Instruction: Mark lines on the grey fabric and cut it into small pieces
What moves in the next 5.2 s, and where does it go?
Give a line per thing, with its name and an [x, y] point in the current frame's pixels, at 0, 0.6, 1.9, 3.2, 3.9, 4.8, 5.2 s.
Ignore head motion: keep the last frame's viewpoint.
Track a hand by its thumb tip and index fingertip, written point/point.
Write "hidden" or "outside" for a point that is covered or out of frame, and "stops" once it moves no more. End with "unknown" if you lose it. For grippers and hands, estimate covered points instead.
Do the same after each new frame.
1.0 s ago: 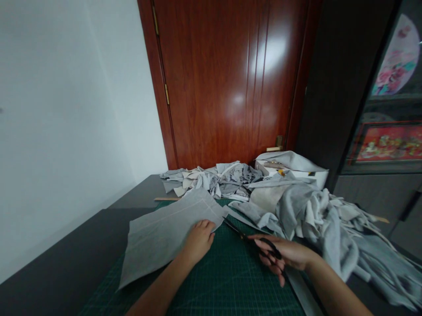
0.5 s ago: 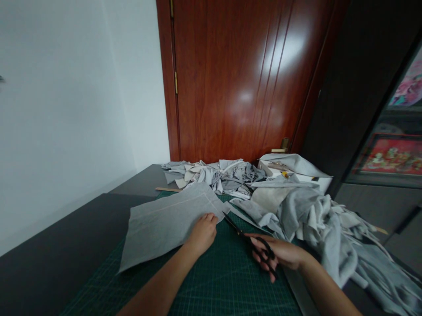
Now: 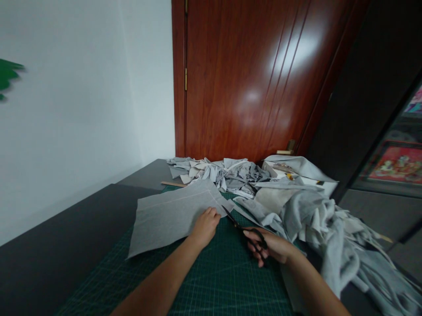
right hand: [243, 231]/[239, 234] [246, 229]/[253, 243] [245, 233]/[240, 232] [250, 238]/[241, 235] [252, 235]/[242, 237] [242, 227]/[237, 244] [244, 225]/[238, 252]

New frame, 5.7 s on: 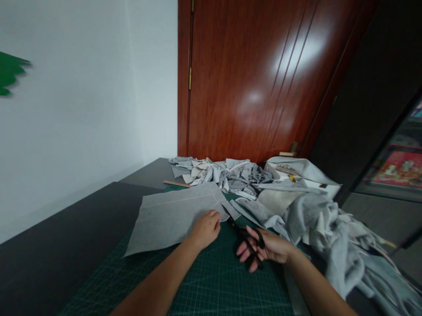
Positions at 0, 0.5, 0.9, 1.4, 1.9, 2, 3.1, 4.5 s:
black scissors: [242, 233] [241, 231] [241, 231] [241, 233] [239, 233] [239, 233] [238, 228] [233, 224]
right hand: [245, 225]/[241, 253] [243, 225]/[251, 241] [241, 227]/[247, 241] [240, 230]/[245, 242] [239, 234]/[242, 240] [239, 234]/[239, 239] [238, 221]/[242, 239] [233, 218]/[234, 230]

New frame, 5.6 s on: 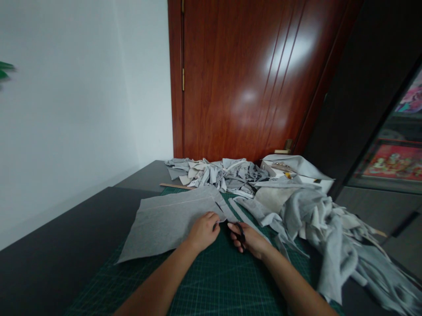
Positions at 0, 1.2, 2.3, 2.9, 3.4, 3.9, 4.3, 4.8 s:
grey fabric sheet: [173, 221] [172, 226] [173, 228] [173, 228] [172, 228] [179, 230] [190, 241] [188, 239]
black scissors: [230, 225] [232, 223] [233, 225] [232, 224] [234, 224] [252, 235] [269, 242] [269, 244]
left hand: [215, 225]/[220, 226] [221, 230]/[223, 232] [223, 236]/[226, 236] [223, 236]/[226, 237] [219, 228]/[222, 229] [224, 249]/[224, 249] [207, 220]/[207, 224] [183, 209]/[187, 211]
right hand: [228, 224]/[233, 233] [235, 216]/[236, 234] [231, 217]/[234, 231] [230, 222]/[233, 232] [238, 219]/[237, 233] [257, 230]/[262, 246] [281, 244]/[265, 243] [283, 246]/[264, 244]

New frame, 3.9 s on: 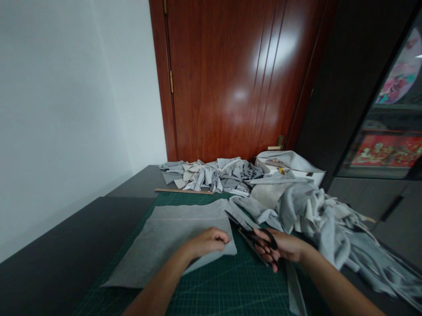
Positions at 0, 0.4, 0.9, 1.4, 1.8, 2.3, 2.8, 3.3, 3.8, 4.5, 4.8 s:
grey fabric sheet: [175, 237] [188, 247] [186, 244] [186, 223] stops
black scissors: [249, 234] [267, 240] [267, 241] [262, 244] [262, 250] [252, 243] stops
left hand: [223, 251]/[222, 252] [204, 224]/[204, 227] [180, 214]/[184, 216] [220, 242]/[219, 237] stops
right hand: [254, 229]/[260, 245] [278, 241]/[263, 241] [280, 242]/[262, 242] [275, 247]/[256, 245] [281, 253]/[258, 250] [265, 244]/[248, 243] [260, 245]/[248, 240] [260, 246]/[248, 241] [261, 248]/[248, 241] stops

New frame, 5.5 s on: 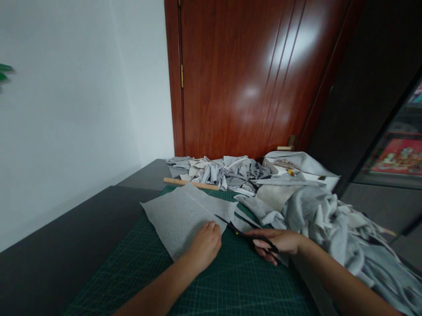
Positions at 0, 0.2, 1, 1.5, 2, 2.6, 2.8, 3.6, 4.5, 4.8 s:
grey fabric sheet: [187, 218] [186, 218] [187, 218] [187, 219] [187, 223] [192, 227] [191, 228] [192, 229] [194, 230] [195, 230]
left hand: [217, 236]/[220, 238] [217, 237]/[220, 239] [217, 237]/[221, 239] [217, 237]/[220, 237] [217, 242]/[221, 243] [223, 249]/[227, 250] [224, 249]/[227, 250] [227, 249]/[229, 248] [224, 252]/[229, 252] [225, 252]/[230, 253]

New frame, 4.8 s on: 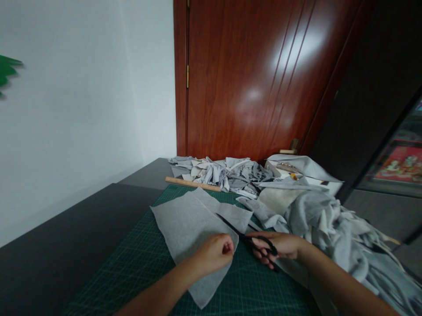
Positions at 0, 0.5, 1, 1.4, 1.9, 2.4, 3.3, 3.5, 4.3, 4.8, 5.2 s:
grey fabric sheet: [197, 231] [198, 231] [197, 231] [198, 231] [197, 231] [197, 231] [203, 240] stops
left hand: [227, 254]/[232, 255] [227, 255]/[232, 256] [228, 256]/[233, 256] [227, 256]/[232, 257] [227, 256]/[232, 257] [227, 256]/[232, 257] [234, 271]/[239, 272] [235, 273]/[240, 274] [235, 273]/[240, 274] [235, 273]/[240, 273] [237, 277]/[242, 277]
right hand: [253, 240]/[243, 242] [248, 237]/[245, 244] [248, 240]/[241, 240] [247, 240]/[240, 239] [247, 244]/[238, 239] [247, 247]/[237, 241] [248, 242]/[243, 244] [246, 240]/[242, 244] [246, 243]/[242, 244] [245, 245]/[241, 245] [252, 244]/[243, 247]

